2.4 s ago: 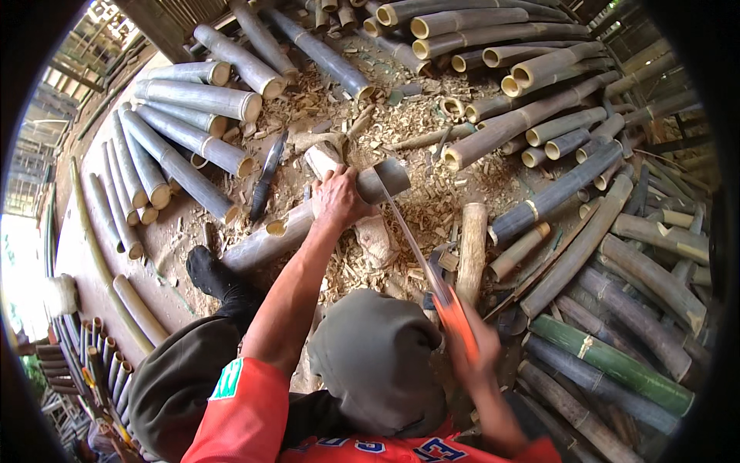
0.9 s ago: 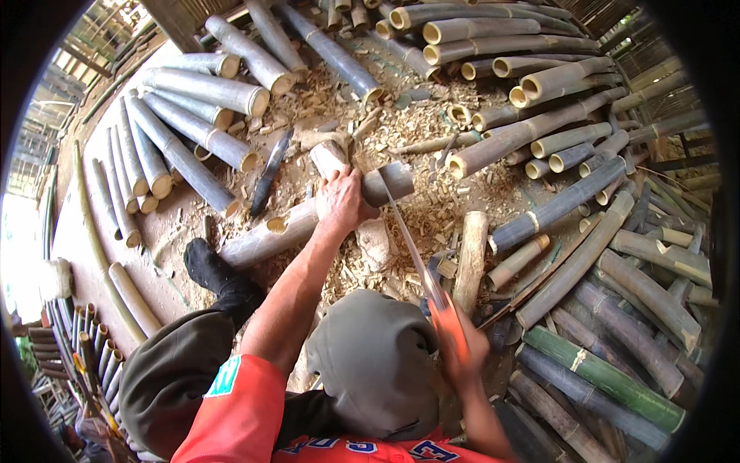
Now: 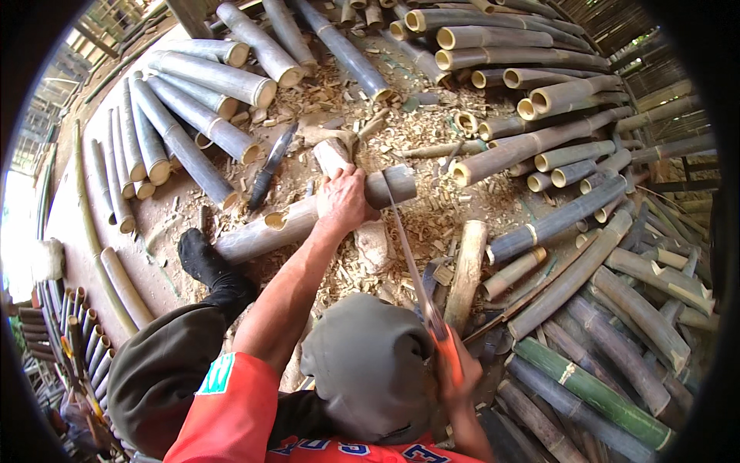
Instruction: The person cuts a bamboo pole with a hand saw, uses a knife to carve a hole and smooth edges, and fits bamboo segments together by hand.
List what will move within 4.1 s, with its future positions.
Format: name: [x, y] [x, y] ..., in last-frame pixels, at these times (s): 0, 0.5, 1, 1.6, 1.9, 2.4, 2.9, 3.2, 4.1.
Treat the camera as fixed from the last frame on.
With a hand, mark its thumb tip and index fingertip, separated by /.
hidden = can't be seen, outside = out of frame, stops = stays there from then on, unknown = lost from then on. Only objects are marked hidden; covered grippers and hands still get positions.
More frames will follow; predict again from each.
hand saw with orange handle: [421, 287] [420, 267] [400, 214] [400, 221] [400, 199] [386, 201] [393, 210] [414, 254] [401, 219]
bamboo segment with carved holes: [290, 220] [293, 221] [294, 220] [279, 225] [287, 218] [333, 209] [328, 210] [329, 212] [322, 213]
left hand: [373, 216]/[360, 182] [375, 214]/[361, 180] [372, 214]/[357, 181] [365, 213]/[351, 177] [366, 210]/[352, 174] [392, 200]/[390, 176] [388, 198]/[382, 182] stops
right hand: [436, 344]/[444, 317] [428, 305]/[432, 278] [414, 278]/[418, 260] [402, 302]/[415, 278] [400, 279]/[409, 263] [384, 261]/[403, 235] [394, 284]/[404, 260] [412, 316]/[425, 284] [399, 284]/[412, 258]

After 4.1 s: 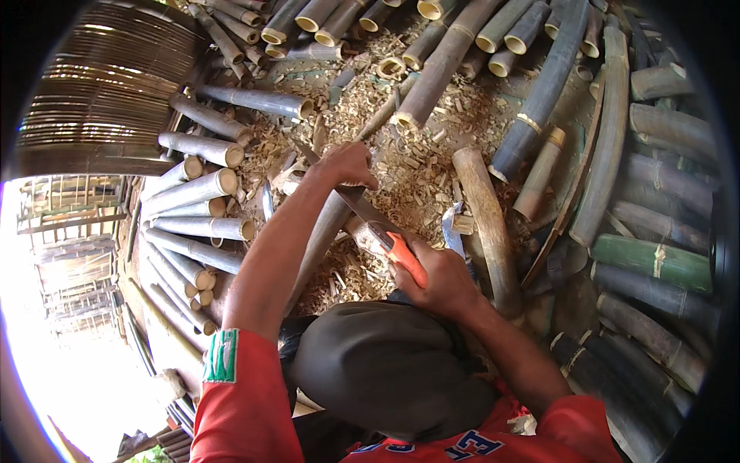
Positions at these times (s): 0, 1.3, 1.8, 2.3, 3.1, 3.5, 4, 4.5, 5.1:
hand saw with orange handle: [363, 211] [387, 237] [373, 218] [350, 200] [409, 253] [345, 200] [605, 126] [604, 158] [567, 135]
bamboo segment with carved holes: [320, 240] [328, 235] [334, 231] [337, 231] [339, 226] [319, 244] stops
short bamboo offcut: hidden hidden hidden hidden [363, 176] [339, 103] [212, 299] [350, 287] [354, 296]
left hand: [370, 188]/[358, 174] [370, 188]/[356, 179] [372, 187]/[359, 178] [374, 188]/[360, 177] [375, 189]/[362, 177] [365, 109]/[351, 97] [196, 276]/[211, 279] [317, 302]/[321, 288] [366, 296]/[355, 280]
right hand: [395, 271]/[401, 237] [441, 309]/[442, 272] [419, 285]/[421, 253] [393, 263]/[399, 235] [475, 341]/[480, 299] [411, 268]/[410, 226] [579, 191]/[605, 158] [540, 227]/[557, 195] [450, 296]/[443, 297]

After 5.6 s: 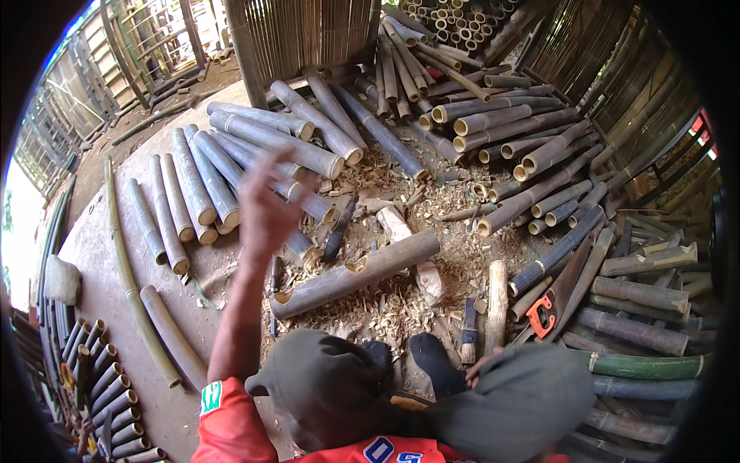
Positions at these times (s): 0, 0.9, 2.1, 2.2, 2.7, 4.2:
bamboo segment with carved holes: [356, 274] [353, 279] [371, 266] [371, 266] [376, 271] [412, 271]
short wooden support log: [412, 257] [397, 244] [446, 169] [435, 164] [438, 155] [438, 155]
dark metal chisel: [275, 289] [275, 289] [275, 289] [263, 284] [243, 261] [243, 266]
left hand: [307, 183]/[294, 155] [361, 293]/[349, 263] [304, 292]/[293, 282] [273, 289]/[256, 272] [257, 280]/[246, 254] [377, 377]/[377, 370]
right hand: [456, 364]/[439, 380] [407, 296]/[428, 274] [458, 191]/[472, 182] [444, 202]/[454, 192] [424, 273]/[431, 264] [558, 304]/[561, 317]

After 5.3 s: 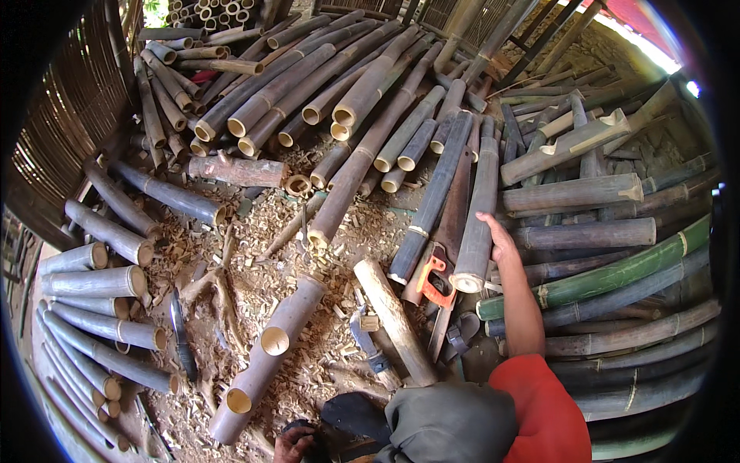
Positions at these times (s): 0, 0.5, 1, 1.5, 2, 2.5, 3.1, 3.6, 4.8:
long plain bamboo segment: [480, 214] [451, 211] [231, 376] [215, 354] [211, 350] [201, 338] [198, 331] [184, 359] [184, 359]
grey open-ended bamboo tube: [281, 89] [281, 89] [281, 89] [281, 89] [281, 89] [281, 89] [277, 88] [276, 181] [255, 224]
left hand: [311, 439]/[313, 433] [231, 403]/[223, 392] [244, 409]/[218, 366] [229, 429]/[208, 398] [231, 370]/[212, 353] [248, 333]/[227, 335] [252, 340]/[229, 339] [226, 328]/[212, 317] [120, 435]/[182, 346]
right hand: [479, 214]/[474, 219] [452, 253]/[454, 237] [324, 348]/[281, 325] [324, 336]/[316, 317] [312, 358]/[301, 346] [267, 167]/[268, 177] [254, 106]/[259, 113] [298, 286]/[313, 246] [307, 350]/[311, 316]

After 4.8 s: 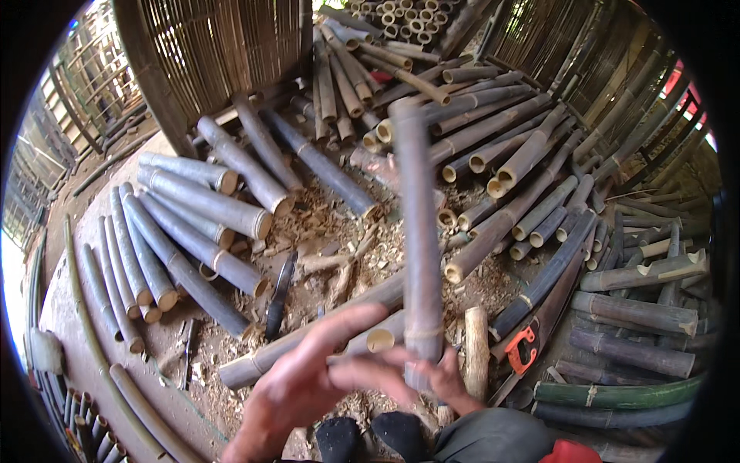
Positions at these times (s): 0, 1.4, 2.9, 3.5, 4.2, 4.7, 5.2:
bamboo segment with carved holes: [368, 343] [368, 343] [331, 360] [328, 364] [341, 359] stops
long plain bamboo segment: [314, 335] [334, 322] stops
grey open-ended bamboo tube: [420, 237] [443, 158] stops
carving knife with wrapped handle: [445, 409] [445, 409] [445, 389] [452, 380] [445, 329] [439, 323] [439, 322]
left hand: [273, 386]/[380, 317] [220, 372]/[227, 375] [266, 405]/[228, 393] [268, 404]/[241, 396] [270, 403]/[244, 396] [267, 400]/[241, 395] [324, 389]/[287, 333]
right hand: [410, 361]/[419, 334] [537, 443]/[513, 448] [431, 356]/[449, 343] [439, 388]/[457, 362] [423, 315]/[431, 316] [416, 310]/[426, 308] [417, 311]/[427, 305]

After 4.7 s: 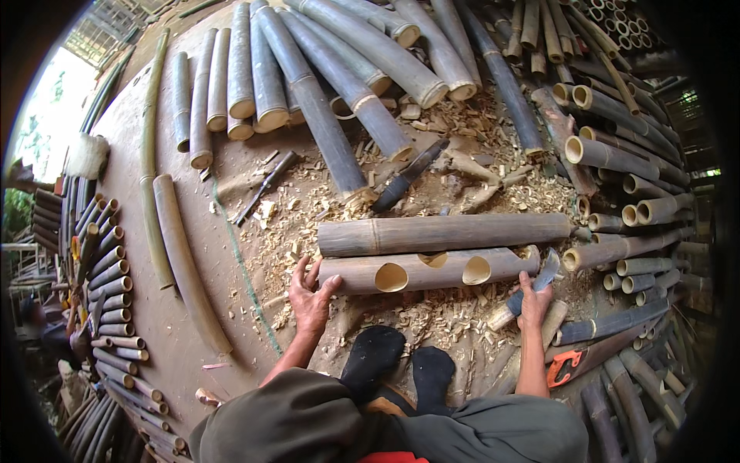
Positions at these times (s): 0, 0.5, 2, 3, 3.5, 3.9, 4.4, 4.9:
bamboo segment with carved holes: [429, 272] [429, 272] [439, 268] [433, 270] [439, 270] [479, 269] [530, 262] [523, 259]
carving knife with wrapped handle: [523, 295] [522, 295] [455, 293] [431, 293] [459, 302] [531, 295] [512, 288] [503, 292]
left hand: [339, 277]/[307, 257] [405, 295]/[410, 219] [410, 297]/[409, 222] [405, 293]/[399, 220] [406, 292]/[401, 219] [432, 291]/[445, 218] stops
right hand: [523, 271]/[530, 276] [522, 273]/[530, 273] [451, 293]/[456, 292] [426, 293]/[431, 293] [466, 285]/[456, 285] [536, 287]/[532, 288] [527, 282]/[526, 281] [518, 291]/[515, 296]

